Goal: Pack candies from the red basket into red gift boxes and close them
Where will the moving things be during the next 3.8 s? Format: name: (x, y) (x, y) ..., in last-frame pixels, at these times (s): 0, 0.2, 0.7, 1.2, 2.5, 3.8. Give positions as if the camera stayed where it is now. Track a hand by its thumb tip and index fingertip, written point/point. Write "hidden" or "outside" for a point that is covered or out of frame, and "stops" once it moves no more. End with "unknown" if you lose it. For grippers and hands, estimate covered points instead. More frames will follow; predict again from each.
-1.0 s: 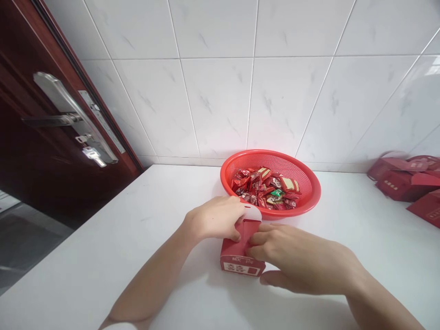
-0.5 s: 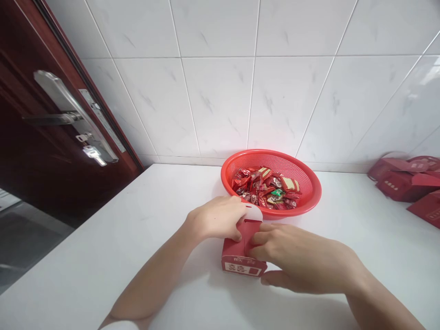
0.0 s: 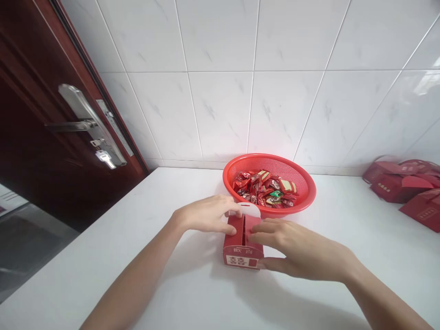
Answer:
red gift box with printed label: (243, 242) (243, 243) (243, 257) (248, 267) (248, 264) (288, 252)
left hand: (234, 232)/(238, 229) (239, 232)/(242, 225) (239, 245)/(234, 217) (234, 242)/(240, 242) (243, 257)/(242, 255) (238, 259)/(243, 245)
right hand: (255, 261)/(254, 259) (257, 273)/(246, 252) (259, 268)/(248, 267) (261, 261)/(253, 252) (245, 287)/(248, 254) (285, 253)/(286, 233)

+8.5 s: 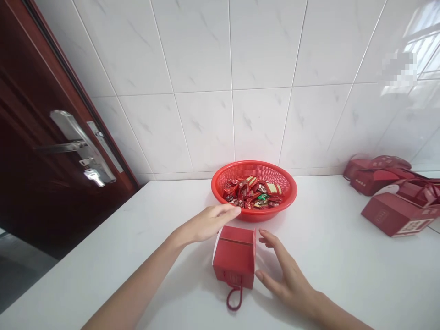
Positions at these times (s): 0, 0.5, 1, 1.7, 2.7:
red gift box with cord handles: (234, 257) (239, 257) (255, 255) (262, 252) (245, 257)
left hand: (241, 210)/(241, 213) (228, 271)/(247, 248) (230, 243)/(238, 257) (236, 243)/(242, 252) (228, 230)/(230, 241)
right hand: (259, 268)/(260, 233) (263, 266)/(266, 223) (278, 255)/(266, 222) (273, 260)/(258, 246) (275, 245)/(267, 239)

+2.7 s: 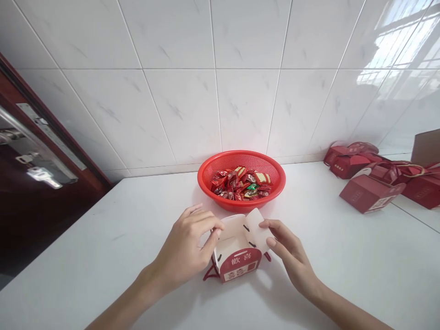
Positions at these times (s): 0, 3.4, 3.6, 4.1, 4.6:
red gift box with cord handles: (237, 249) (236, 259) stops
red plastic basket of candies: (241, 181) (193, 190) (194, 190) (198, 190) (198, 190)
left hand: (219, 226)/(222, 237) (137, 184)/(147, 193) unknown
right hand: (269, 236)/(260, 229) (252, 184)/(254, 178) (238, 177)/(240, 171) (237, 172)/(238, 167) (254, 163)/(251, 165)

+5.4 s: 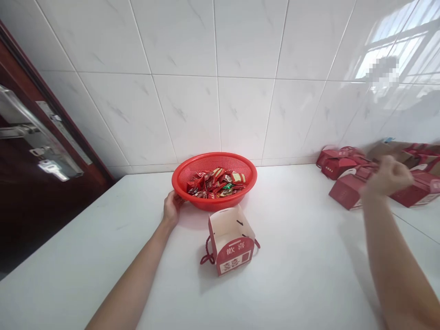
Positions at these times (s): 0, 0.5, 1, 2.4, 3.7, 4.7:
red gift box with cord handles: (231, 241) (231, 241) (231, 241) (228, 240) (217, 219) (217, 219)
red plastic basket of candies: (214, 181) (218, 182) (221, 181) (238, 177) stops
red and white wrapped candies: hidden hidden hidden hidden (239, 173) (229, 175)
left hand: (176, 188)/(180, 194) (170, 184)/(179, 191) (193, 183)/(190, 188) (213, 217)/(215, 220) (210, 178)/(211, 179) (228, 168)/(225, 174)

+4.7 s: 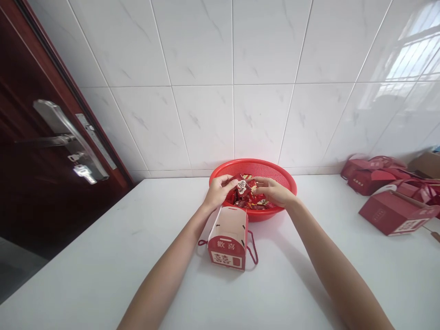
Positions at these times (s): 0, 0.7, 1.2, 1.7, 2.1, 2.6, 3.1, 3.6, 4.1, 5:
red and white wrapped candies: (242, 186) (243, 186) (245, 184) (243, 185) (243, 187) (248, 192) (243, 193) (239, 194) (234, 186) (232, 184)
left hand: (242, 179)/(238, 185) (243, 181)/(239, 182) (243, 183)/(240, 183) (246, 183)/(244, 186) (240, 186)/(241, 182) (247, 200)/(248, 193) (245, 210)/(247, 206) (240, 191)/(242, 194) (237, 182)/(238, 179) (232, 174)/(235, 177)
right hand: (252, 194)/(244, 183) (248, 194)/(242, 182) (246, 190)/(242, 188) (245, 185)/(243, 188) (245, 185)/(242, 186) (247, 190)/(246, 188) (258, 196)/(251, 196) (251, 206)/(245, 207) (254, 212)/(242, 211) (250, 186)/(252, 179)

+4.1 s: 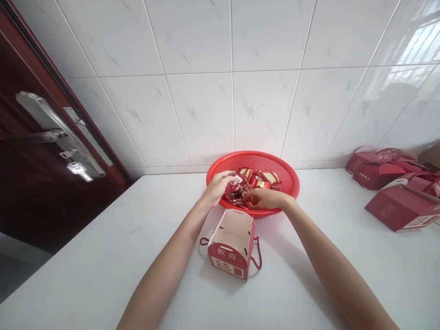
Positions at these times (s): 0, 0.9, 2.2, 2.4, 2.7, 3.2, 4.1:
red and gold wrapped candy: hidden hidden hidden (255, 195) (252, 186) (250, 181) (247, 181)
left hand: (238, 178)/(239, 175) (233, 169)/(236, 173) (236, 171)/(238, 176) (237, 171)/(237, 176) (238, 170)/(236, 174) (238, 170)/(235, 174) (242, 178)/(241, 176)
right hand: (256, 208)/(244, 207) (252, 182)/(254, 175) (258, 207)/(255, 206) (257, 208)/(257, 205) (249, 194)/(254, 190) (250, 180)/(254, 180) (248, 185)/(251, 181)

